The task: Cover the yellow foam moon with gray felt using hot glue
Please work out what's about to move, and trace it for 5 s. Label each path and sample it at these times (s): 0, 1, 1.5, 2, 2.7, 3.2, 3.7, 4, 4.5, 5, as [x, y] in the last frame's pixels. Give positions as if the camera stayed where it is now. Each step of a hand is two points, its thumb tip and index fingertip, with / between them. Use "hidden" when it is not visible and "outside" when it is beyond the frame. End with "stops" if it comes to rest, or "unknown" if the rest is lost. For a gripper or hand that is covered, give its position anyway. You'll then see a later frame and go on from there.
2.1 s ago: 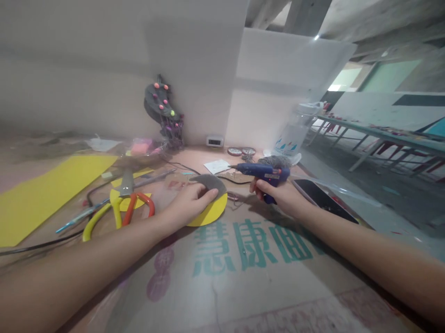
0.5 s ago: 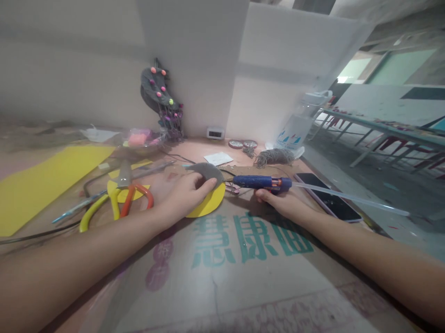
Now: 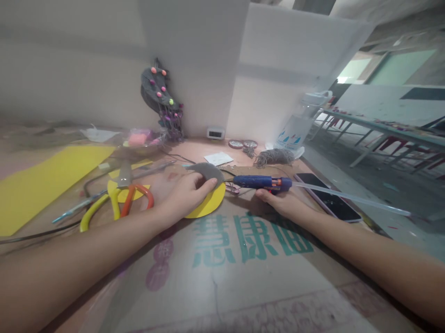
blue hot glue gun: [263, 182] [261, 180] [257, 152] [248, 151] [239, 150] stops
yellow foam moon with gray felt: [210, 191] [211, 190] [212, 191] [212, 191] [212, 192] [214, 192] [216, 195] [217, 199] [218, 201] [218, 191]
left hand: [219, 179]/[203, 192] [218, 179]/[204, 192] [218, 180]/[206, 192] [220, 180]/[206, 193] [220, 181]/[205, 194] [221, 183]/[208, 196] [222, 187]/[213, 197] [224, 191]/[209, 203] [225, 193]/[211, 205] [220, 183]/[212, 189]
right hand: [254, 191]/[255, 193] [252, 187]/[257, 195] [250, 160]/[251, 162] unknown

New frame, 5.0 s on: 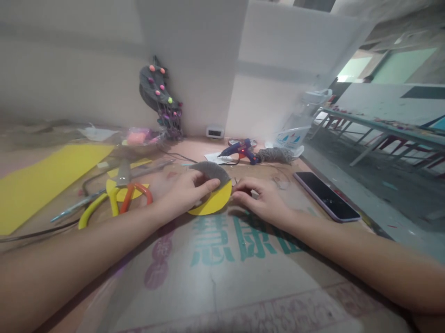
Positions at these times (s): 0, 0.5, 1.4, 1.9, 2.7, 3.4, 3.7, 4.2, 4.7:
blue hot glue gun: [238, 149] [238, 149] [238, 149] [238, 149] [238, 149] [253, 149] [258, 149] [272, 149] [259, 186]
yellow foam moon with gray felt: [217, 190] [226, 182] [225, 183] [229, 186] [226, 179] [229, 185] [228, 184] [218, 175] [219, 176]
left hand: [219, 181]/[211, 188] [224, 193]/[214, 201] [217, 181]/[211, 190] [215, 176]/[216, 181] [215, 175]/[210, 187] [217, 181]/[215, 189] [217, 181]/[217, 186] [210, 173]/[208, 178] [210, 173]/[210, 177]
right hand: [232, 194]/[233, 196] [247, 183]/[249, 186] [246, 181]/[249, 179] [241, 180]/[241, 184] [240, 183]/[237, 183] unknown

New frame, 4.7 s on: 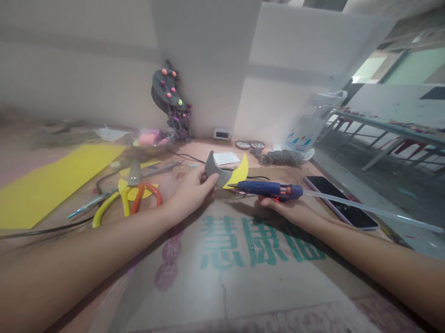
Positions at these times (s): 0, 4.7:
right hand: [259, 199]/[263, 199] [263, 190]/[269, 189]

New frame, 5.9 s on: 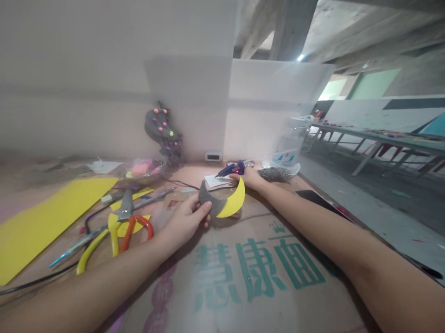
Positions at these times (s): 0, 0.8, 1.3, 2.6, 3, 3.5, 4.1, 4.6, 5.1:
yellow foam moon with gray felt: [222, 207] [222, 205] [225, 202] [230, 211] [231, 211] [232, 219] [225, 220] [226, 220] [219, 201]
left hand: [216, 202]/[214, 202] [210, 200]/[212, 199] [218, 217]/[221, 207] [220, 225]/[218, 220] [223, 225]/[217, 221] [227, 233]/[220, 226] [213, 207]/[217, 189] [212, 206]/[216, 188] [206, 195]/[203, 180]
right hand: [231, 175]/[236, 178] [233, 239]/[230, 220] [239, 225]/[238, 230] [246, 224]/[240, 227] [248, 203]/[249, 205] [246, 207]/[243, 208] [244, 209]/[243, 212] [253, 196]/[249, 189] [238, 213]/[241, 223]

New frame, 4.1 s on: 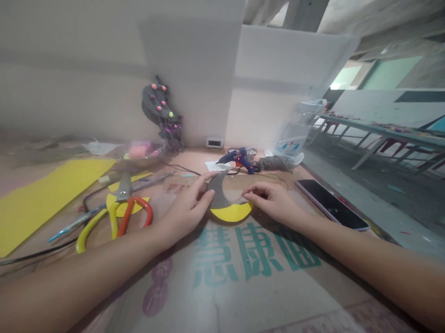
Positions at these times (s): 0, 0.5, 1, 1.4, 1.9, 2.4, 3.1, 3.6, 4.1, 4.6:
yellow foam moon with gray felt: [226, 205] [227, 205] [220, 187] [230, 202] [232, 205] [214, 184] [219, 192] [220, 194] [221, 193] [227, 195]
gray yarn bundle: [275, 164] [275, 164] [275, 164] [275, 164] [275, 164] [275, 164] [274, 164] [284, 164] [305, 164] [286, 167]
left hand: [214, 192]/[218, 174] [213, 190]/[217, 173] [207, 179]/[204, 164] [222, 193]/[219, 194] [226, 201]/[222, 198] [209, 177]/[206, 184] [216, 184]/[210, 193] [216, 185]/[210, 193] [216, 186]/[209, 193] [217, 185]/[214, 194]
right hand: [246, 195]/[244, 198] [256, 183]/[252, 175] [240, 198]/[242, 208] [239, 201]/[242, 205] [239, 202]/[245, 210] [252, 189]/[247, 189] [280, 171]/[279, 174] [292, 146]/[290, 145] [387, 134]/[379, 129] [247, 188]/[243, 189]

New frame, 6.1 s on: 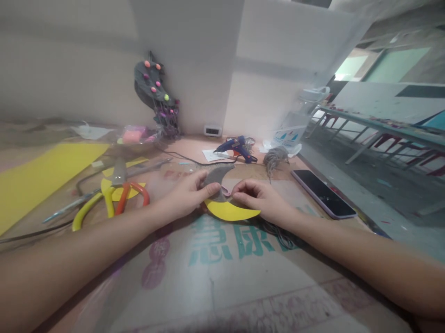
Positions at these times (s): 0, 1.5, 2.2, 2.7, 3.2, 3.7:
blue hot glue gun: [234, 145] [234, 145] [234, 146] [238, 144] [271, 161] [258, 178]
yellow foam moon with gray felt: [222, 203] [215, 182] [215, 179] [215, 179] [209, 173] [209, 175]
left hand: [223, 186]/[221, 186] [217, 180]/[211, 184] [215, 176]/[211, 180] [215, 176]/[212, 181] [209, 170]/[208, 176] [211, 173]/[209, 175]
right hand: [232, 197]/[233, 198] [252, 238]/[248, 228] [241, 154]/[242, 146] [235, 154]/[240, 157] [256, 170]/[254, 177] [246, 186]/[250, 189]

